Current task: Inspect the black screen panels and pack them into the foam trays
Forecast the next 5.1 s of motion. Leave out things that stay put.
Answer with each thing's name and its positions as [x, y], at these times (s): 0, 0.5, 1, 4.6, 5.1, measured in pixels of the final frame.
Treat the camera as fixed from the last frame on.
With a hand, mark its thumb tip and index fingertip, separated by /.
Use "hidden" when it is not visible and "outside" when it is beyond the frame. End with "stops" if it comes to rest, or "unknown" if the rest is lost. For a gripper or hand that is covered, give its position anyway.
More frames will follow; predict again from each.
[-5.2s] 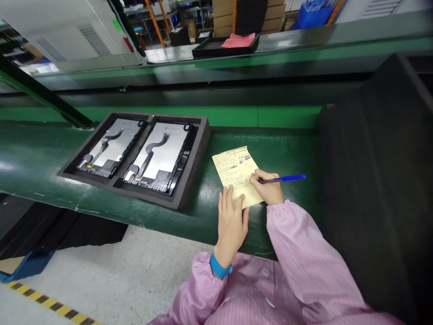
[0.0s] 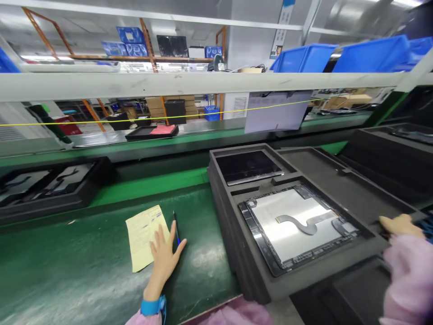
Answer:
blue pen: [177, 230] [142, 228] [110, 228] [209, 236] [209, 236]
yellow paper note: [147, 237] [112, 242] [75, 243] [187, 228] [187, 228]
left hand: [179, 238]/[173, 226] [143, 243]/[145, 231] [111, 248]/[110, 237] unknown

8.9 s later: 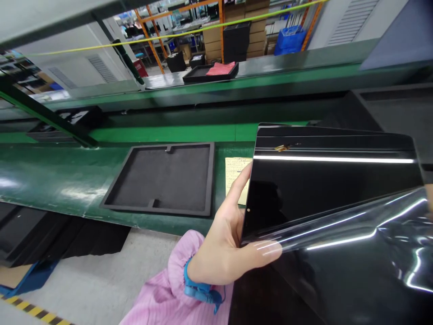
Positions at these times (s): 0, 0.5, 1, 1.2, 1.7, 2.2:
black screen panel with film: [332, 230] [325, 219] [292, 233] [276, 231] [240, 216] [245, 186]
left hand: [293, 259]/[253, 163] [275, 245]/[244, 169] unknown

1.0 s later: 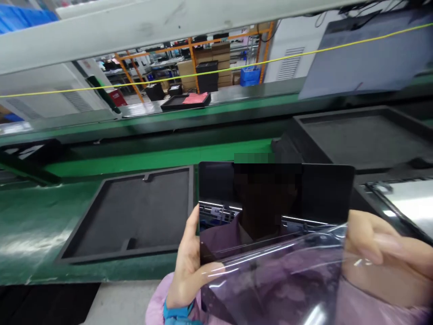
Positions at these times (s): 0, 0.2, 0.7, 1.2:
black screen panel with film: [274, 248] [267, 250] [233, 251] [236, 220]
right hand: [373, 226]/[373, 256] [390, 242]/[382, 269] [281, 250]/[246, 244] [269, 154]/[285, 179]

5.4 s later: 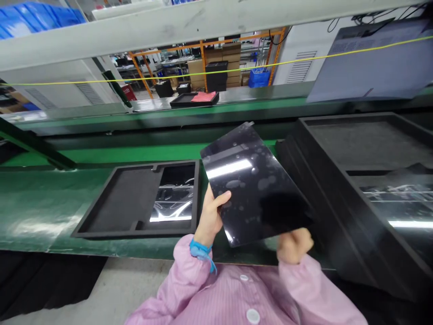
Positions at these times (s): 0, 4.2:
black screen panel with silver back: [252, 188] [270, 201]
left hand: [235, 191]/[222, 170] [212, 164]/[212, 146]
right hand: [271, 219]/[272, 215] [297, 145]/[298, 161]

